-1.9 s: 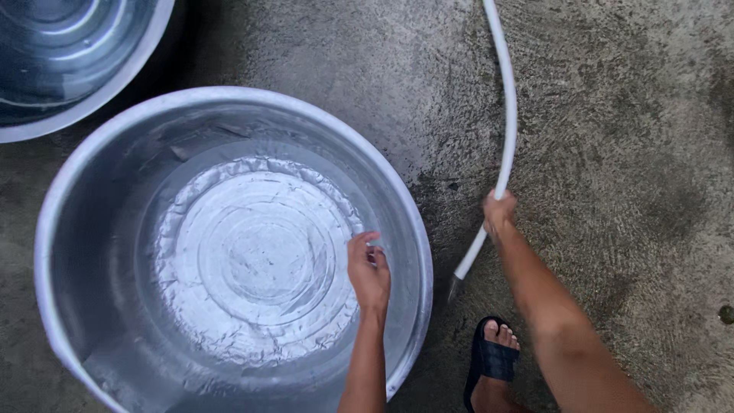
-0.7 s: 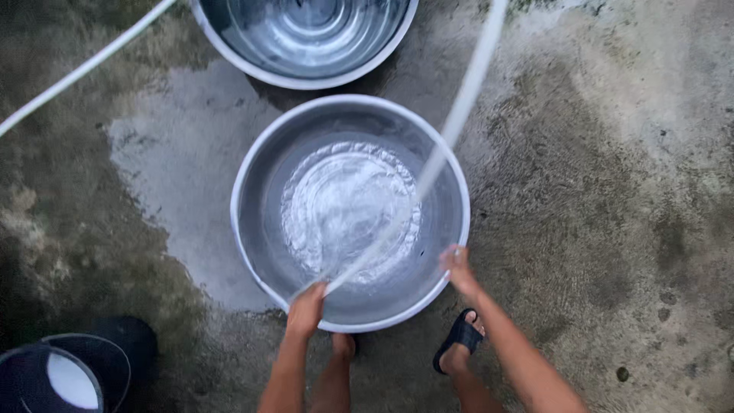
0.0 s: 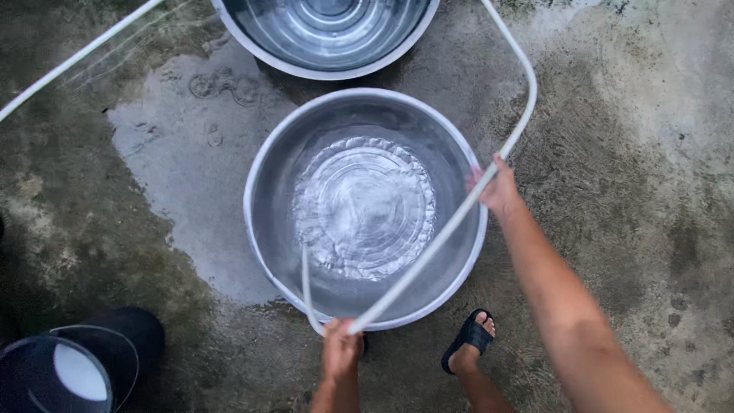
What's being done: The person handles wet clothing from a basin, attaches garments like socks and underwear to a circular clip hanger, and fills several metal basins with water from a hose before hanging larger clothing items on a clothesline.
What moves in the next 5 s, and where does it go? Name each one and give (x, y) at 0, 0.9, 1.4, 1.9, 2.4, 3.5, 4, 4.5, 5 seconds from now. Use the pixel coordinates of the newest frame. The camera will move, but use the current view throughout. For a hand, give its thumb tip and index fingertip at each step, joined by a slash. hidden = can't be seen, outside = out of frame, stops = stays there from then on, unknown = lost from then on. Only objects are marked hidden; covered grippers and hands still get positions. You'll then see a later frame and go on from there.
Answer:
white water hose: (464, 209) (481, 106) (498, 54) (455, 104) (363, 149) (367, 301) (421, 300) (85, 350) (85, 350)
left hand: (358, 324)/(361, 318) (461, 59)/(449, 70) (510, 54)/(497, 59) (483, 131)/(464, 126) (400, 197)/(378, 191) (392, 375)/(394, 372) (419, 331)/(417, 335) outside outside
right hand: (496, 151)/(472, 164) (478, 202)/(475, 188) (514, 211)/(511, 185) (465, 95)/(452, 115) (270, 76)/(275, 93) (337, 270)/(333, 259) (376, 280)/(375, 274) (399, 367)/(398, 363) outside

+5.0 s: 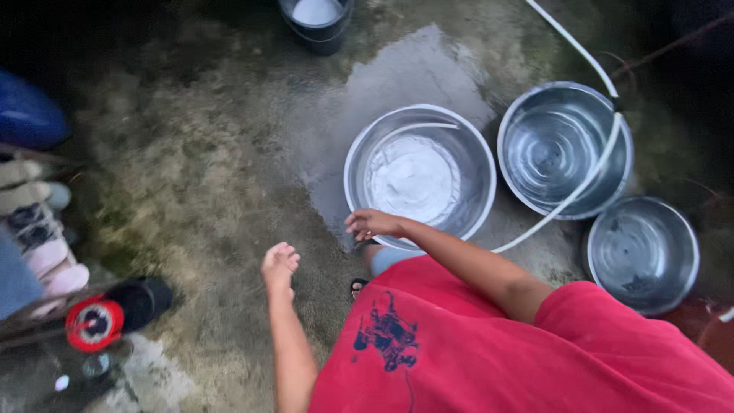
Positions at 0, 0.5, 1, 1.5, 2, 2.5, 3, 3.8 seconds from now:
left hand: (294, 250)/(291, 241) (261, 198)/(268, 193) (158, 90)/(165, 83) outside outside outside outside outside
right hand: (352, 228)/(347, 226) (349, 187)/(344, 185) (310, 84)/(302, 78) outside outside outside outside outside

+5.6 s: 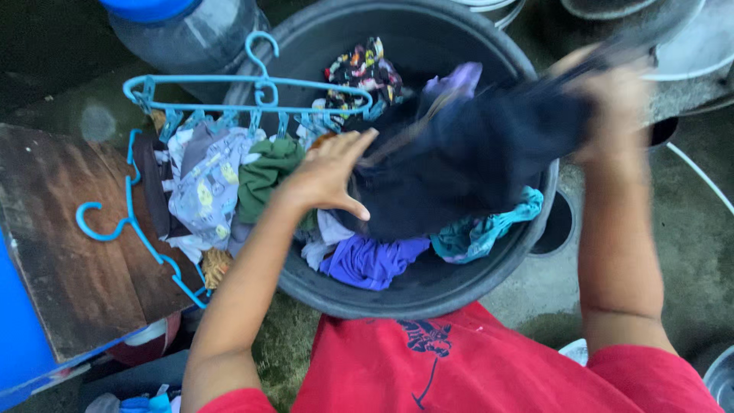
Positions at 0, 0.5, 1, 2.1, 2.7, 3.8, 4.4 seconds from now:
dark blue jeans: (464, 155) (656, 317) outside outside outside outside outside

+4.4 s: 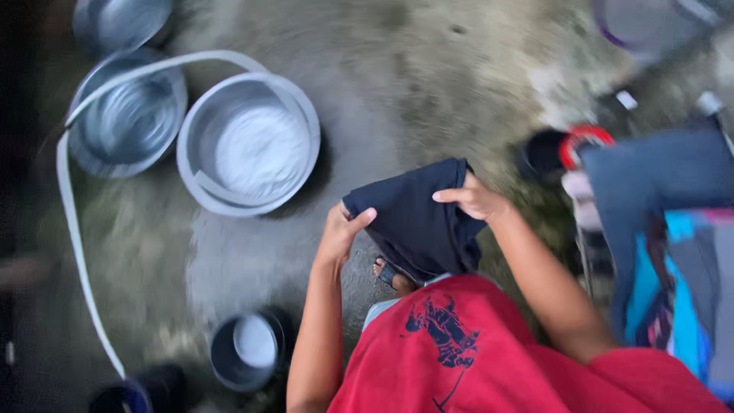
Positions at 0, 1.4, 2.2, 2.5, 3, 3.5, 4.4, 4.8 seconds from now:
dark blue jeans: (415, 218) (676, 381) stops
left hand: (374, 212)/(377, 198) (639, 269)/(631, 252) outside outside outside outside outside outside
right hand: (439, 199)/(425, 181) outside outside outside outside outside outside outside

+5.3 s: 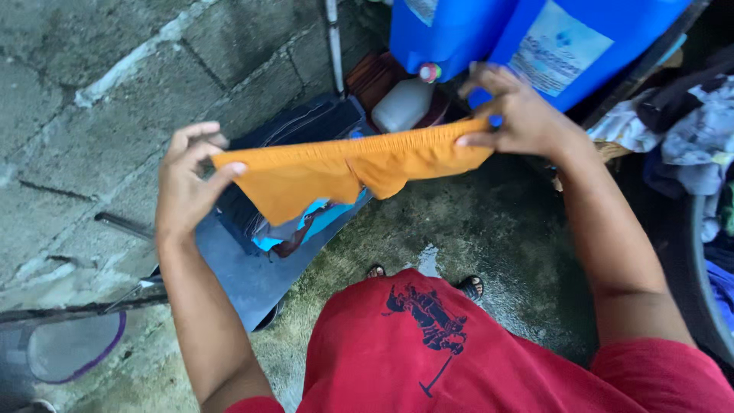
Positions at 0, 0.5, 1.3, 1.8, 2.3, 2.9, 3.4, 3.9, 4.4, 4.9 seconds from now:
orange shorts: (350, 166) (326, 172) (277, 120) stops
navy shirt: outside outside outside outside (695, 239) outside (488, 95) (382, 158) (364, 148) (204, 170)
left hand: (246, 163)/(232, 153) (295, 143)/(278, 120) (320, 251)/(322, 237) (471, 216)/(482, 209) (721, 245)/outside outside outside (379, 91)/(368, 84) (295, 112)/(288, 117) (59, 163)/(60, 149)
right hand: (462, 132)/(476, 121) (346, 150)/(330, 88) (393, 193)/(365, 178) (530, 236)/(528, 219) outside outside (699, 134)/outside (419, 127)/(409, 122) (422, 116)/(428, 113) (470, 156)/(466, 161)

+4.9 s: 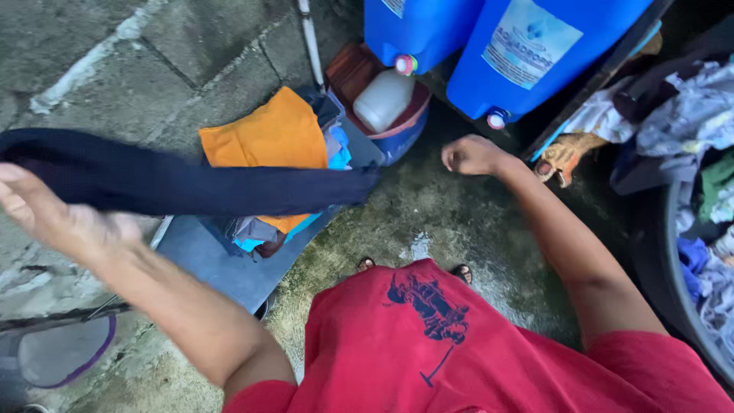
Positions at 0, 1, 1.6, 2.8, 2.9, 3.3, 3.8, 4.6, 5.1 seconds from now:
navy shirt: (178, 184) (254, 213) (329, 213) (268, 157) (295, 217) (247, 182) (254, 138) (471, 91) (471, 91)
left hand: (21, 179)/(23, 163) (70, 221)/(55, 214) (180, 241)/(166, 247) (109, 245)/(127, 242) (197, 272)/(235, 253) (99, 184)/(91, 180) (208, 229)/(221, 241) (695, 195)/(707, 199) outside
right hand: (452, 164)/(448, 168) (437, 133)/(423, 125) (471, 177)/(468, 144) (497, 44)/(462, 71) (441, 158)/(405, 197) (346, 65)/(354, 57) (360, 126)/(369, 99) (684, 298)/(677, 265) outside

